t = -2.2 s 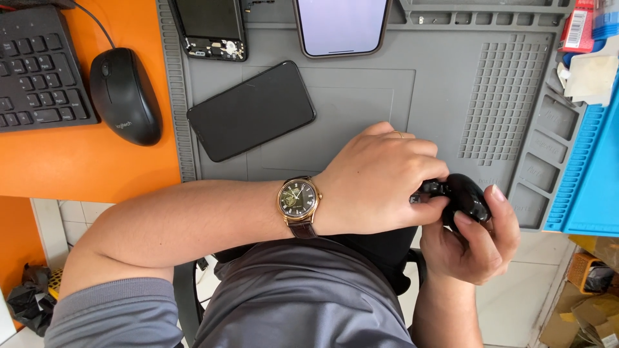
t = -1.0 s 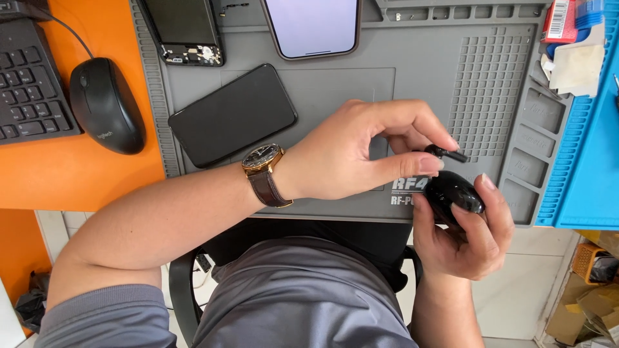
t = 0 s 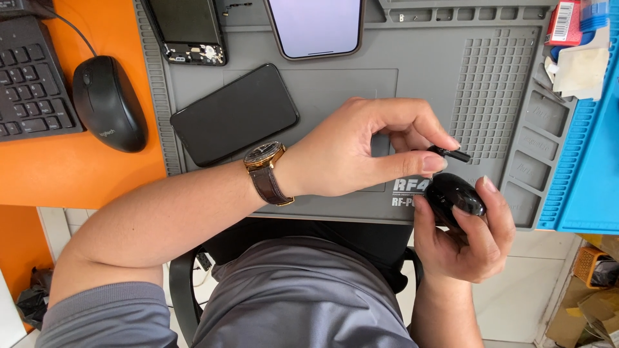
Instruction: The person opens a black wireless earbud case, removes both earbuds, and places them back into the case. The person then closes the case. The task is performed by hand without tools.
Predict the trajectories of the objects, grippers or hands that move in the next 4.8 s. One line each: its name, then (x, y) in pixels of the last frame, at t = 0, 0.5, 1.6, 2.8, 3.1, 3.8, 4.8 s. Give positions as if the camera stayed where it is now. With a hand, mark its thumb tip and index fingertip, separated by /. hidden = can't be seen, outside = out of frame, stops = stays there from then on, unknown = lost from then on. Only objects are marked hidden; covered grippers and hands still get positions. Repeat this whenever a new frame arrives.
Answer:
black earbud charging case: (455, 199) (454, 200) (448, 208) (486, 250) (506, 244) (483, 220) (475, 211)
black wireless earbud: (448, 154) (446, 160) (450, 179) (450, 154) (451, 154) (452, 157) hidden
black wireless earbud: hidden hidden (415, 176) (411, 151) (411, 151) (410, 150) hidden
left hand: (440, 166)/(446, 156) (438, 171)/(447, 162) (438, 204)/(457, 177) (439, 169)/(455, 150) (441, 169)/(455, 151) (442, 171)/(456, 153) (424, 172)/(447, 182)
right hand: (419, 200)/(463, 215) (418, 200)/(463, 216) (429, 190)/(467, 197) (499, 272)/(520, 242) (545, 263)/(546, 260) (439, 231)/(510, 232) (434, 217)/(499, 220)

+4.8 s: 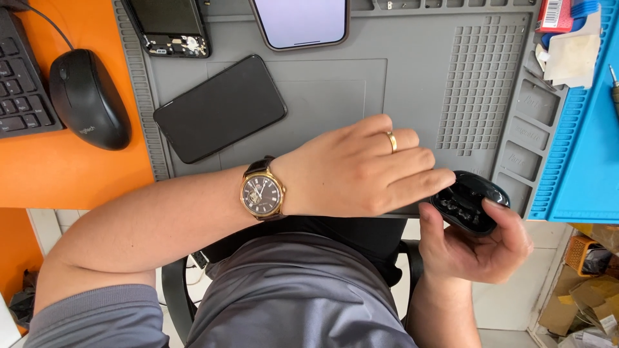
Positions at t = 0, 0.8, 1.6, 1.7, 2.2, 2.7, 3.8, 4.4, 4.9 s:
black earbud charging case: (469, 202) (466, 202) (463, 203) (464, 204) (458, 203) (454, 204) stops
black wireless earbud: hidden hidden (439, 188) (438, 192) (426, 200) (425, 201) (426, 203) (428, 206) (431, 207)
black wireless earbud: hidden hidden hidden hidden hidden hidden hidden (403, 166) (415, 186)
left hand: (418, 163)/(440, 173) (412, 170)/(440, 188) (430, 197)/(451, 181) (431, 203)/(452, 189) (424, 211)/(442, 191) (418, 210)/(431, 195) (417, 209)/(438, 194) (420, 207)/(441, 200) (426, 207)/(419, 197)
right hand: (428, 209)/(493, 210) (422, 210)/(485, 214) (418, 210)/(480, 210) (419, 212)/(481, 210) (410, 213)/(473, 208) (406, 208)/(467, 209) stops

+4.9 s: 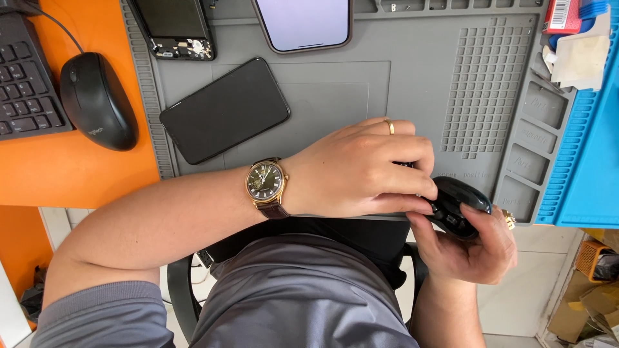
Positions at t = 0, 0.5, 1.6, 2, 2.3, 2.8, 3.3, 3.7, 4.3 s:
black earbud charging case: (458, 207) (463, 211) (466, 205) (450, 206) (443, 205) (449, 209) (452, 208) (448, 208) (453, 207)
black wireless earbud: (419, 187) (432, 210) (446, 217) (449, 219) (445, 221) (451, 224) (452, 221) (450, 222) hidden
left hand: (430, 208)/(423, 198) (432, 228)/(458, 204) (444, 232)/(468, 240) (444, 215)/(452, 199) (431, 193)/(459, 209) (427, 189)/(438, 201) (437, 203)/(471, 194) (439, 201)/(456, 183) (454, 237)/(461, 212)
right hand: (410, 214)/(471, 214) (420, 221)/(475, 213) (456, 214)/(485, 226) (411, 211)/(482, 224) (404, 213)/(476, 227) (406, 221)/(481, 228) (409, 217)/(480, 230) (405, 216)/(480, 227) (421, 231)/(477, 230)

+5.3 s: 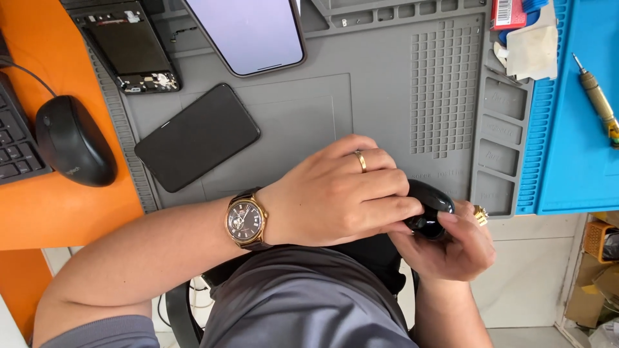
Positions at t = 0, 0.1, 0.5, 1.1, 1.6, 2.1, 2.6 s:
black earbud charging case: (428, 208) (427, 209) (428, 207) (431, 209) (455, 215) (447, 222) (574, 260)
left hand: (415, 217)/(404, 206) (421, 226)/(402, 207) (417, 228)/(417, 208) (421, 238)/(399, 211) (406, 195)/(447, 175) (402, 244)/(402, 238) (400, 229)/(425, 221)
right hand: (390, 224)/(454, 227) (386, 230)/(452, 226) (395, 227)/(456, 229) (407, 229)/(458, 230) (412, 232)/(495, 222) (401, 222)/(497, 231) (548, 263)/(605, 262)

